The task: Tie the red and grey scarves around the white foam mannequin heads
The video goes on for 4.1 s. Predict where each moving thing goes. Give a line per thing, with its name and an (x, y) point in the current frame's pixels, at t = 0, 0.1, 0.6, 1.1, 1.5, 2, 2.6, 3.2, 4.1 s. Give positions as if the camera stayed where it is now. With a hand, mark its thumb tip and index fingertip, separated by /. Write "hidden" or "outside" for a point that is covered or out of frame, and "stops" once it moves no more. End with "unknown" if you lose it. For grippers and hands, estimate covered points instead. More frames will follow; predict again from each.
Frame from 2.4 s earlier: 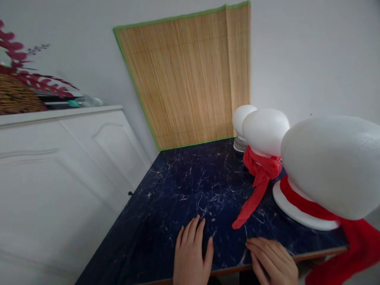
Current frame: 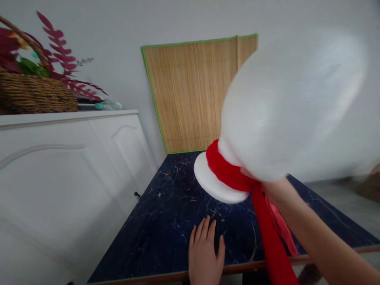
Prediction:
white foam mannequin head: hidden (245, 131) (215, 166) (213, 165) (213, 165) (213, 165) (213, 165) (213, 165) (159, 146)
dark red scarf: hidden (242, 189) (235, 211) (235, 207) (230, 214) (184, 210) (194, 213) (253, 196) (233, 181)
left hand: (218, 236)/(216, 222) (217, 236)/(216, 222) (213, 230)/(214, 220) (221, 200)/(223, 193) (216, 219)/(219, 217) (174, 212)/(178, 213) (188, 206)/(190, 206) (182, 186)/(187, 182) (169, 161)/(160, 155)

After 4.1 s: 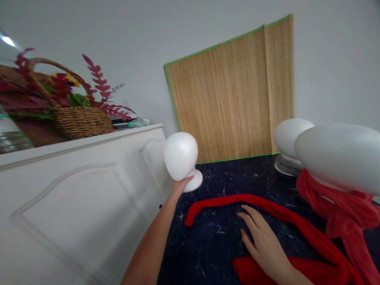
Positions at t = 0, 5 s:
white foam mannequin head: (181, 159) (186, 167)
white foam mannequin head: (340, 160) (268, 197)
coral red scarf: (344, 214) (261, 247)
left hand: (192, 175)/(182, 169) (273, 264)/(248, 236)
right hand: (246, 230)/(238, 215) (287, 238)/(296, 210)

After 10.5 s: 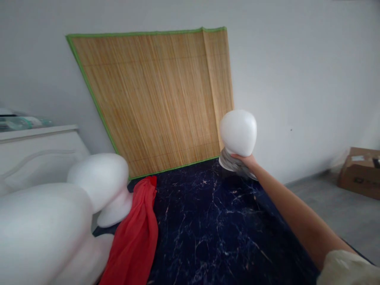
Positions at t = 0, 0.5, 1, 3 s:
white foam mannequin head: (238, 136) hidden (201, 192) (202, 182)
sheer grey scarf: (237, 165) outside outside (189, 261)
right hand: (232, 154)/(238, 146) (366, 182)/(307, 145) (196, 243)/(215, 203) (230, 189)/(229, 192)

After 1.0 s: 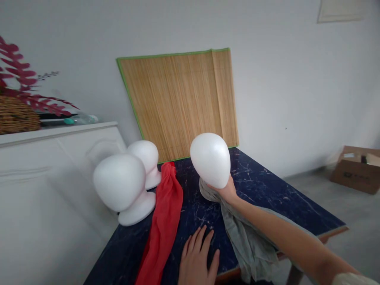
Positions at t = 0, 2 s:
sheer grey scarf: (233, 218) (203, 204)
left hand: (211, 250)/(213, 231) (196, 190)/(195, 193)
right hand: (209, 186)/(219, 169) (230, 166)/(229, 169)

